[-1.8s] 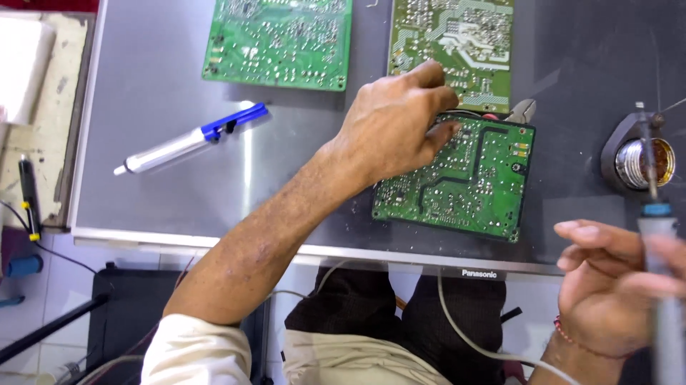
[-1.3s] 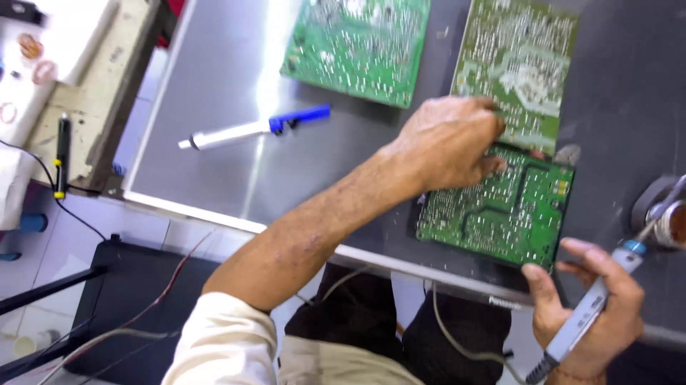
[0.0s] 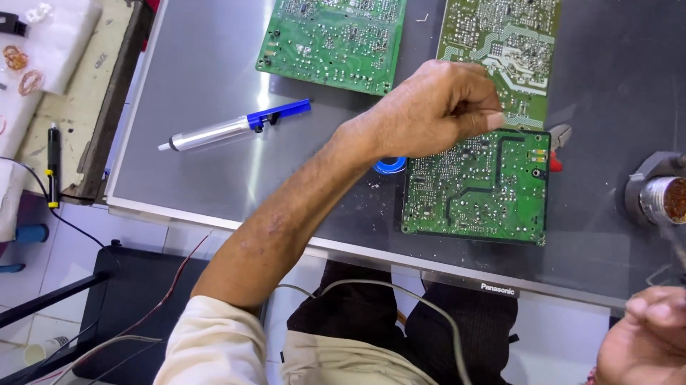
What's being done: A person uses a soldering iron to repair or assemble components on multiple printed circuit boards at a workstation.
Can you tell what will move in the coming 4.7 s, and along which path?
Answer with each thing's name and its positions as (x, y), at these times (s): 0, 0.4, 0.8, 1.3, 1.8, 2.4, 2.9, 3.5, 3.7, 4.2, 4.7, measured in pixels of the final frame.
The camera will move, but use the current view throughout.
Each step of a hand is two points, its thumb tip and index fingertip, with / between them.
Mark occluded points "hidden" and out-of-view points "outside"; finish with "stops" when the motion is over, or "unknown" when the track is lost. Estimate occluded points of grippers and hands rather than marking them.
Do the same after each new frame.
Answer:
grey-blue soldering iron: (680, 262) (632, 283) (613, 256) (596, 255) (593, 253) (593, 254) (602, 255) stops
thin solder wire: (514, 129) (490, 188) (496, 196) stops
left hand: (502, 122)/(475, 129) (470, 173)/(467, 191) (471, 177)/(461, 192) (465, 176)/(458, 190) (465, 174)/(456, 189) (461, 173)/(456, 190) (463, 173)/(454, 188) (461, 177)/(454, 188) (463, 179)/(454, 190) (459, 175)/(456, 190) (462, 172)/(454, 189)
right hand: outside/(659, 324) outside/(648, 287) (671, 259)/(634, 266) (647, 247)/(615, 258) (642, 251)/(614, 260) (645, 250)/(619, 261) (656, 252)/(623, 261) (660, 253)/(622, 261) (653, 251)/(622, 262) (648, 254)/(618, 262) (654, 252)/(628, 264)

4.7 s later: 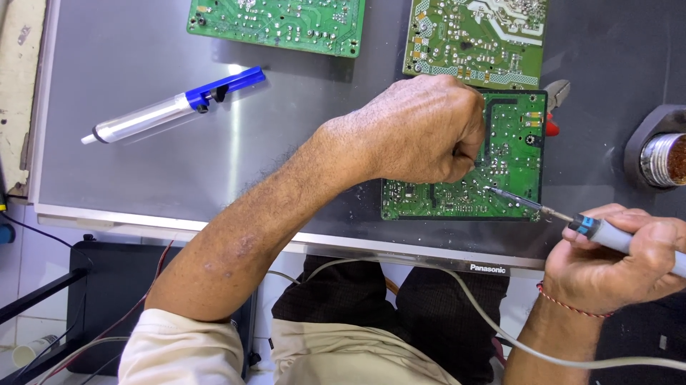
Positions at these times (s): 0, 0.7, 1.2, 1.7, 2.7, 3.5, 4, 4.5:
grey-blue soldering iron: (595, 229) (598, 231) (593, 229) (593, 230) (595, 234) (590, 233) (591, 233) (612, 214)
right hand: (656, 226)/(625, 237) (660, 231)/(625, 239) (652, 226)/(625, 238) (653, 226)/(623, 238) (663, 236)/(619, 239) (654, 233)/(620, 243) (660, 234)/(622, 243) (669, 212)/(635, 213)

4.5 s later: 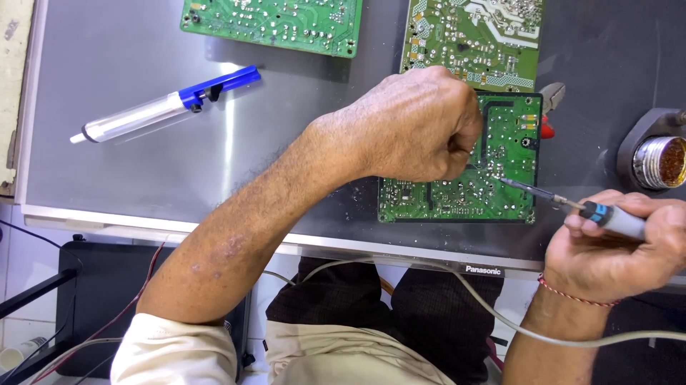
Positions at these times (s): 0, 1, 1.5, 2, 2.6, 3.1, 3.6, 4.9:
grey-blue soldering iron: (607, 216) (596, 227) (596, 226) (595, 225) (599, 227) (596, 226) (599, 228) (598, 242)
right hand: (663, 215)/(630, 215) (652, 225)/(619, 233) (658, 220)/(623, 230) (658, 223)/(620, 232) (662, 226)/(619, 229) (654, 226)/(611, 230) (659, 231)/(621, 244) (665, 247)/(620, 253)

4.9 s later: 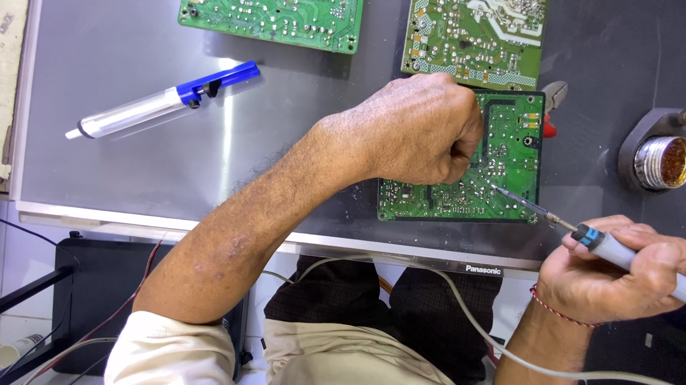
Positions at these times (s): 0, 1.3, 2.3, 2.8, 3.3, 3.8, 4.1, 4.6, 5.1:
grey-blue soldering iron: (598, 242) (620, 239) (624, 228) (616, 213) (608, 214) (609, 212) (611, 213) (613, 217) (619, 190)
thin solder wire: (479, 173) (478, 159) (375, 176) (364, 180) (322, 144) (355, 166) (355, 166) (328, 163) (335, 181)
blue solder spool: hidden hidden (359, 136) (359, 136) (359, 136) (359, 136) (359, 136) (329, 135) (329, 150)
left hand: (439, 148)/(427, 161) (453, 159)/(451, 172) (368, 202)/(369, 182) (352, 200)/(359, 186) (324, 183)/(340, 168) (354, 143)/(357, 101) (334, 138)/(342, 98) (331, 165)/(315, 126) (354, 214)/(370, 195)
right hand: (666, 247)/(620, 253) outside/(639, 240) (654, 232)/(632, 238) (637, 218)/(613, 224) (628, 221)/(600, 231) (626, 219)/(605, 222) (628, 214)/(620, 223) (629, 219)/(617, 220) (637, 196)/(645, 200)

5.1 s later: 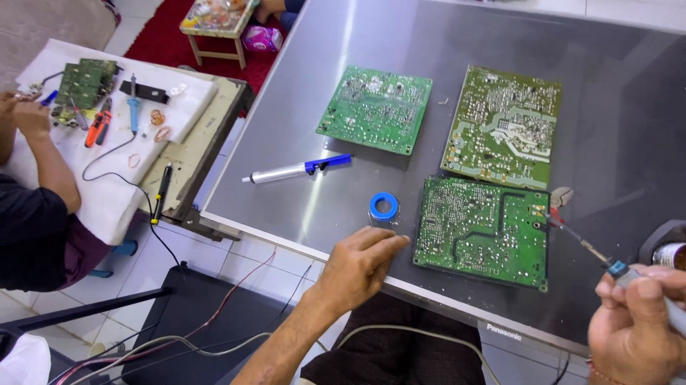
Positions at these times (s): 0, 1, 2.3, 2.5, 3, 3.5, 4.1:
grey-blue soldering iron: (624, 275) (570, 199) (572, 195) (573, 194) (579, 190) (577, 188) (585, 201)
thin solder wire: (384, 222) (378, 223) (450, 201) (441, 194) (438, 174) (454, 159) (466, 195)
blue solder spool: (384, 205) (377, 208) hidden hidden hidden hidden (373, 182)
left hand: (394, 252)/(406, 239) (379, 222)/(369, 188) (430, 215)/(437, 203) (424, 205)/(430, 198) (422, 186)/(424, 176) (436, 169)/(445, 161) (451, 195)/(449, 195)
right hand: (640, 281)/(649, 287) (593, 189)/(605, 197) (594, 178)/(600, 198) (594, 178)/(595, 197) (595, 174)/(598, 198) (597, 170)/(602, 191) (612, 174)/(606, 199)

